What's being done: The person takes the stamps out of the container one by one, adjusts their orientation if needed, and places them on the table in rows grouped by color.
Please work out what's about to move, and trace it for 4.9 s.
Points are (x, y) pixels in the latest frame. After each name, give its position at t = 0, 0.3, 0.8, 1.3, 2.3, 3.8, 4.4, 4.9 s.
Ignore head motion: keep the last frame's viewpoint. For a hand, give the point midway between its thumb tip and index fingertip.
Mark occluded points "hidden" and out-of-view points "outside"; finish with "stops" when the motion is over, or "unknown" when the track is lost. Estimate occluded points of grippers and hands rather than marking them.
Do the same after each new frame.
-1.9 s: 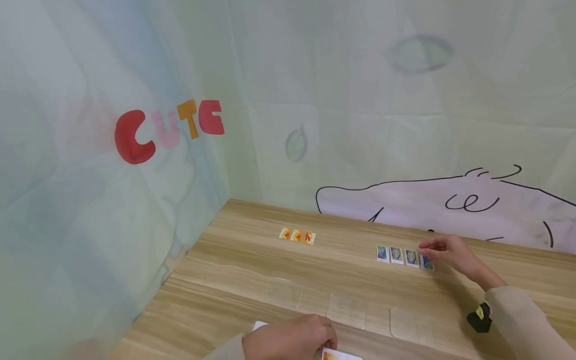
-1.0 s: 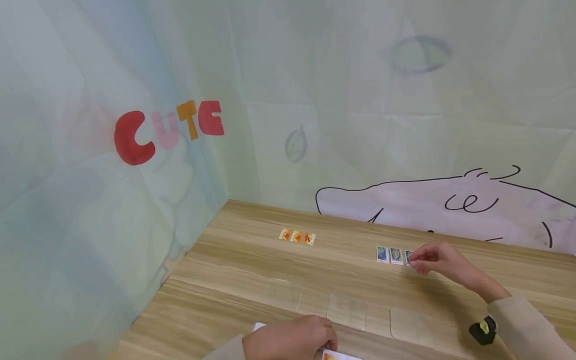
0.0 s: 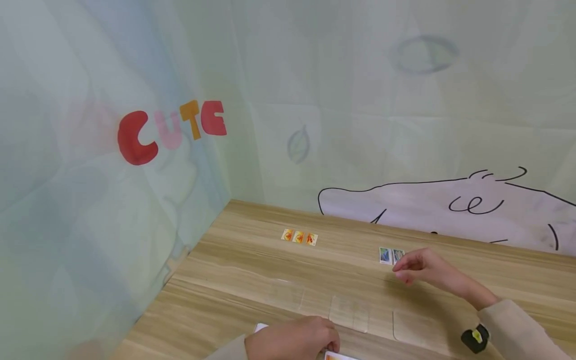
right hand: (383, 272) (378, 277) (373, 281) (363, 292) (345, 317) (328, 344) (326, 350) (323, 352)

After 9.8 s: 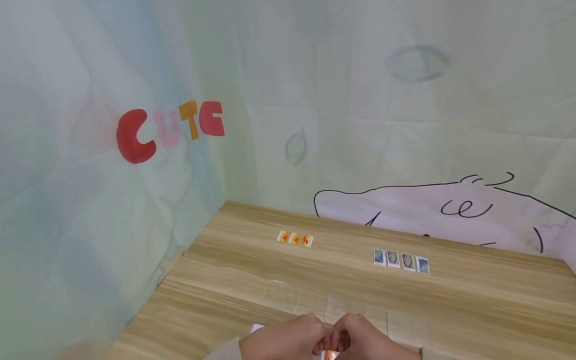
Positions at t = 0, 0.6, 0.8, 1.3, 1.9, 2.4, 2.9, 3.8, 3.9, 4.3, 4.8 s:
orange and yellow stamp with red figure: (330, 356) (331, 356) (332, 356) (332, 356) (333, 355) (333, 355) (334, 355) (339, 349) (339, 347) (341, 342) (343, 331)
right hand: (322, 353) (325, 352) (325, 353) (322, 354) (321, 353) (325, 351) (325, 349) (329, 336) (330, 335) (334, 330) (335, 320)

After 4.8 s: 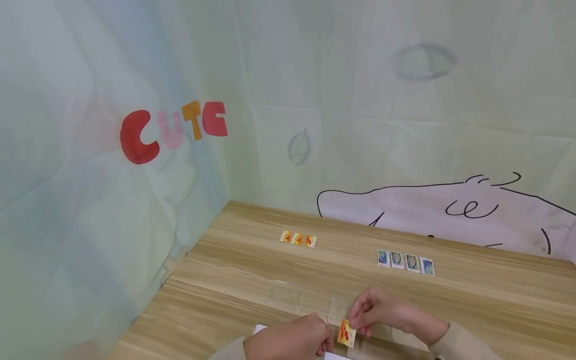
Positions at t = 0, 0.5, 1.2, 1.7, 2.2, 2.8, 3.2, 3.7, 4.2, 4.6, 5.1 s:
orange and yellow stamp with red figure: (347, 333) (346, 322) (345, 302) (345, 293) (344, 280) (341, 267) (340, 263) (336, 253) (335, 249) (331, 246) (328, 245)
right hand: (339, 321) (338, 311) (337, 293) (335, 283) (335, 272) (334, 261) (332, 256) (329, 248) (327, 243) (323, 240) (320, 239)

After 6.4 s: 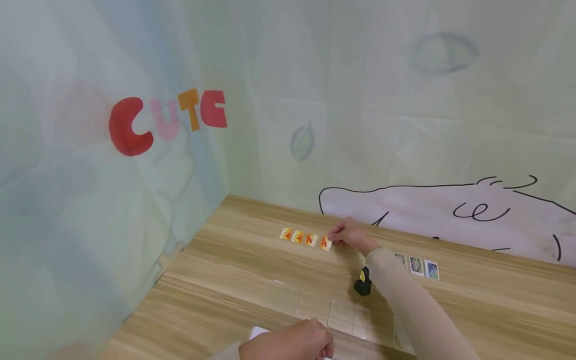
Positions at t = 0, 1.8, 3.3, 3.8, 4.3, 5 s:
left hand: (316, 355) (316, 355) (312, 358) (314, 358) outside outside
right hand: (318, 237) (315, 236) (325, 241) (328, 254) (339, 267) (372, 291)

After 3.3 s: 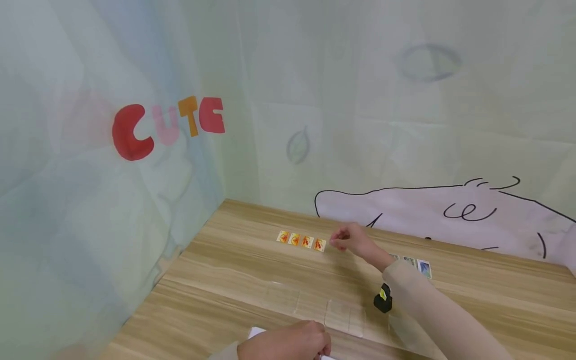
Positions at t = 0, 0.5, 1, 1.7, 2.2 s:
left hand: (310, 356) (311, 356) (327, 359) (356, 358) outside
right hand: (321, 242) (324, 255) (335, 267) (366, 289) (386, 309)

